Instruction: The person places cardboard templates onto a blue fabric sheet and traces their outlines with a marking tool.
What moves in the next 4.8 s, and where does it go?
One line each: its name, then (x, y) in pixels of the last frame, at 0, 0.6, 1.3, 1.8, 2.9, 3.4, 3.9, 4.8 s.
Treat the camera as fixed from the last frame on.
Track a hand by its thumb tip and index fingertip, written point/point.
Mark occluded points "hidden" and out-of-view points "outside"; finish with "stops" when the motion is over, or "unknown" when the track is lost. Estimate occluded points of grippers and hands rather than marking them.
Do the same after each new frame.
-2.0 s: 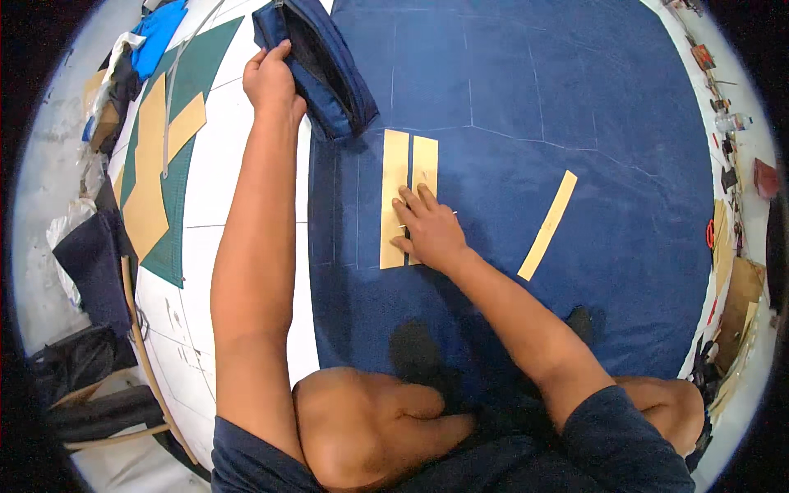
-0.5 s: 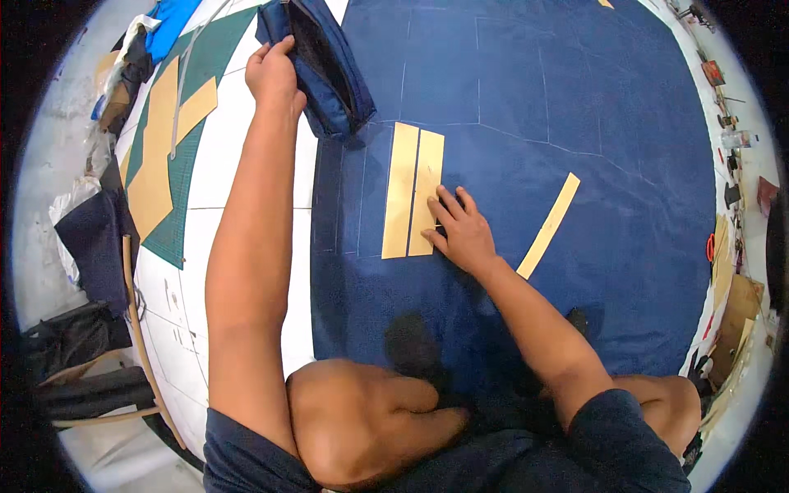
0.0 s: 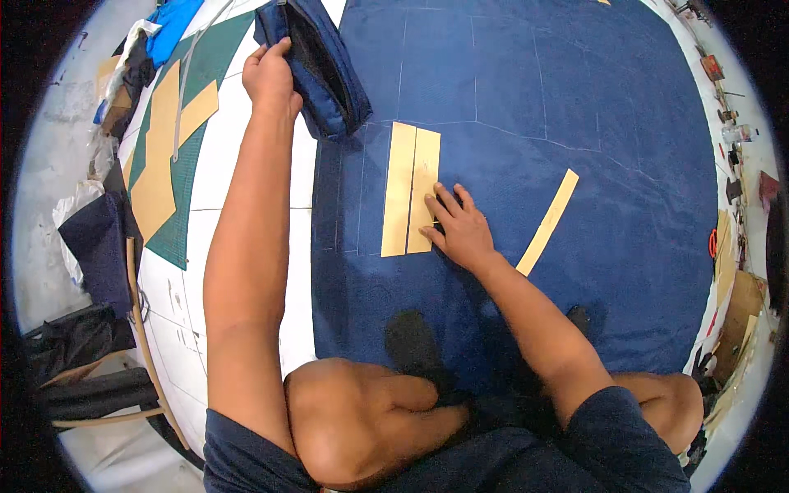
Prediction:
navy zippered pouch: (317, 68) (320, 65) (319, 63) (364, 52) (574, 127) (592, 163) stops
wide cardboard strip template: (398, 189) (398, 189) (398, 189) (398, 189) (398, 189) (392, 190) (384, 191) (414, 194)
left hand: (289, 35)/(274, 38) (292, 35)/(275, 37) (291, 32)/(276, 36) (339, 11)/(317, 10) (374, 162)/(363, 144) (393, 194)/(375, 171) (383, 189)/(365, 168) (403, 185)/(394, 163)
right hand: (426, 225)/(430, 193) (425, 225)/(429, 195) (429, 219)/(434, 188) (484, 138)/(496, 100) (613, 120)/(606, 127) (622, 156)/(616, 159) stops

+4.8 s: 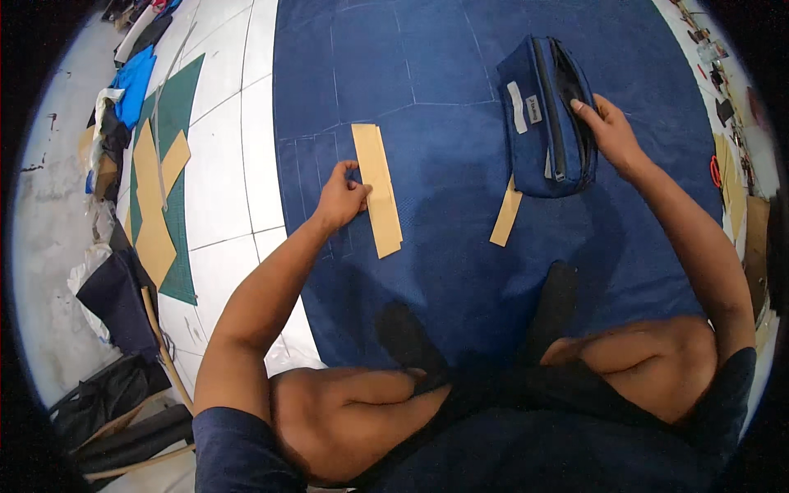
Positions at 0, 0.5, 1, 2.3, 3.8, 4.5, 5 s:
navy zippered pouch: (546, 117) (542, 119) (544, 120) (514, 82) (178, 168) (196, 177) (191, 176)
left hand: (368, 185)/(357, 166) (368, 182)/(355, 163) (369, 182)/(357, 163) (318, 253)/(325, 273) (151, 196)/(141, 213) (152, 180)/(169, 171) (166, 179)/(166, 173)
right hand: (572, 98)/(570, 107) (570, 100)/(569, 112) (572, 104)/(577, 118) (564, 67)/(556, 58) (380, 68)/(387, 62) (378, 157)/(381, 122) (382, 131)/(386, 120)

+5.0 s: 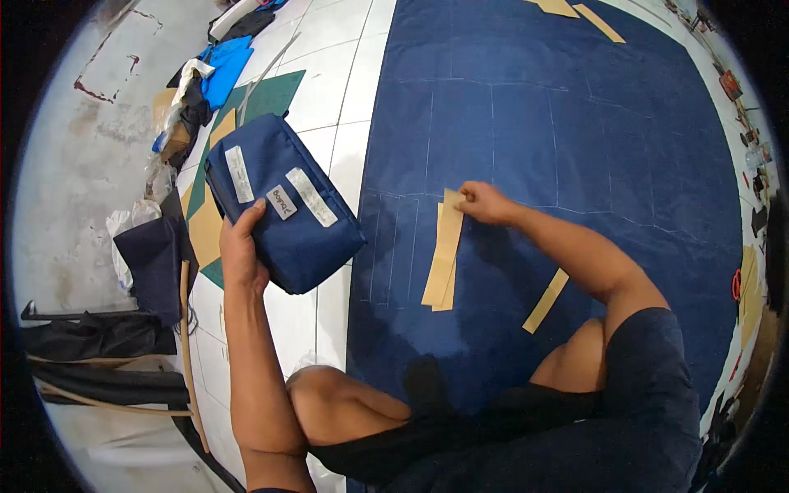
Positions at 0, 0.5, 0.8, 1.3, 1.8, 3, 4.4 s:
navy zippered pouch: (284, 201) (277, 190) (284, 189) (311, 183) (324, 192) (314, 220) (318, 200)
wide cardboard strip template with writing: (445, 248) (479, 215) (514, 200) (484, 251) (441, 222) (430, 338) (505, 212)
left hand: (261, 197)/(258, 187) (259, 187)/(244, 178) (264, 185)/(254, 170) (269, 188)/(278, 160) (261, 194)/(290, 161) (257, 189)/(308, 161) (302, 188)/(297, 186)
right hand: (456, 204)/(460, 193) (501, 163)/(501, 170) (517, 146)/(518, 151) (474, 125)/(481, 144) (451, 126)/(444, 132) (403, 225)/(395, 221) (488, 156)/(486, 156)

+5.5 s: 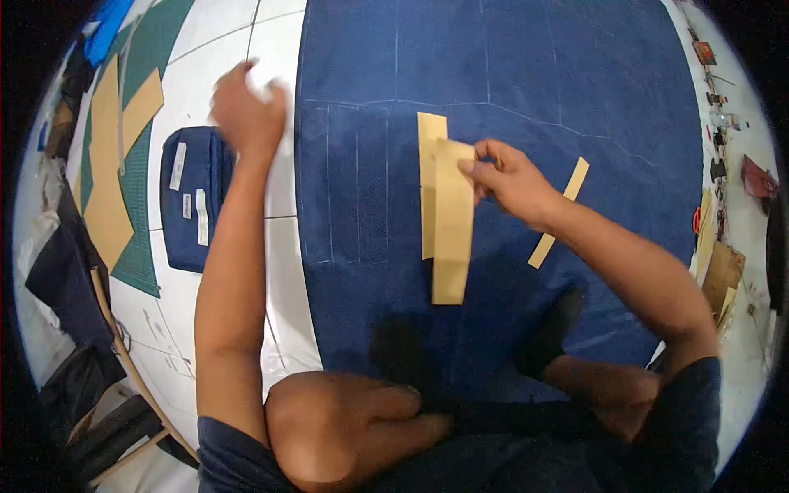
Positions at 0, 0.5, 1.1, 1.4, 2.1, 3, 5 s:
wide cardboard strip template: (428, 186) (428, 186) (393, 193) stops
wide cardboard strip template with writing: (454, 222) (426, 194) (551, 215) (579, 265) stops
narrow cardboard strip template: (565, 206) (565, 206) (576, 211) (597, 267) (587, 282) stops
left hand: (268, 82)/(247, 64) (373, 140)/(371, 118) (391, 196)/(393, 148) (385, 193)/(388, 144) (383, 193)/(384, 139) (384, 197)/(384, 138) (387, 188)/(387, 127)
right hand: (458, 160)/(461, 165) (428, 207)/(436, 174) (549, 218)/(563, 198) (571, 253)/(589, 241) (399, 248)/(399, 225) (400, 255)/(402, 231) (405, 250)/(410, 226)

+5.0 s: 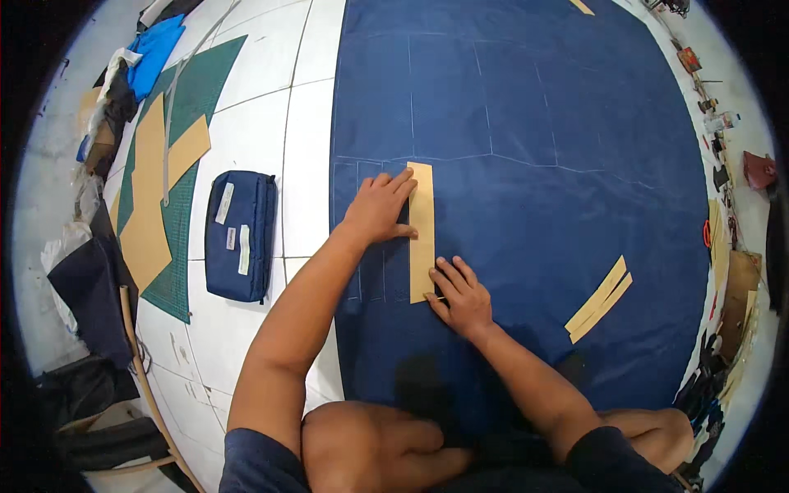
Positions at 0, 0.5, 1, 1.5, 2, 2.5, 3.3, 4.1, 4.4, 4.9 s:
thin marking pencil: (436, 297) (435, 297) (437, 295) (437, 296) (436, 295) (436, 297) (442, 268) (419, 161) stops
left hand: (413, 233)/(412, 178) (411, 231)/(410, 175) (411, 227)/(414, 178) (411, 227)/(414, 180) (411, 227)/(414, 180) (411, 229)/(413, 179) (413, 230)/(416, 178) (417, 210)/(420, 176) stops
right hand: (430, 290)/(434, 267) (431, 290)/(433, 267) (432, 288)/(433, 265) (430, 289)/(433, 266) (430, 289)/(433, 265) (430, 290)/(433, 267) (449, 266)/(449, 249) (421, 152)/(422, 151) stops

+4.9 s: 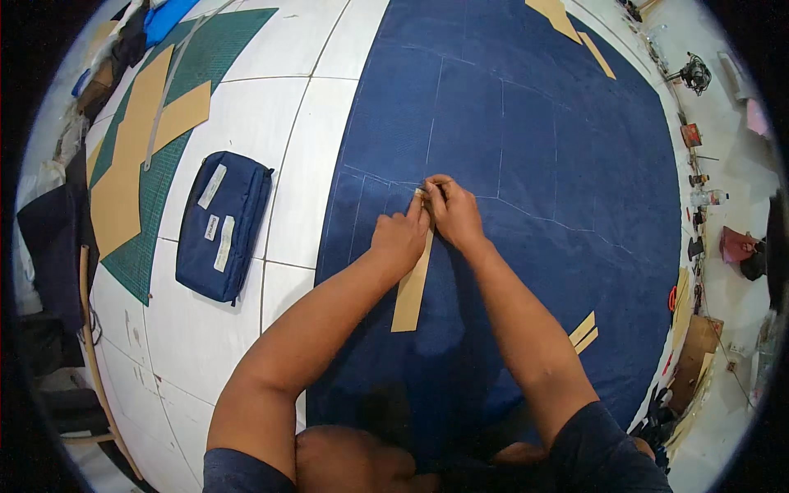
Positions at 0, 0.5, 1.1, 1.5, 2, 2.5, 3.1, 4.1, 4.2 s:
thin marking pencil: (424, 189) (438, 194) (446, 198) (437, 221) (435, 256) (431, 292) hidden (406, 316) (404, 316)
left hand: (406, 241)/(419, 201) (405, 241)/(420, 200) (403, 252)/(426, 202) (402, 244)/(425, 204) (399, 256)/(425, 200) (399, 257)/(423, 197) (398, 261)/(412, 215) (391, 299)/(406, 255) (390, 300)/(406, 256)
right hand: (431, 181)/(430, 178) (440, 190)/(440, 185) (449, 194)/(448, 190) (439, 226)/(439, 217) (437, 230)/(436, 220) (425, 292)/(425, 282) unknown

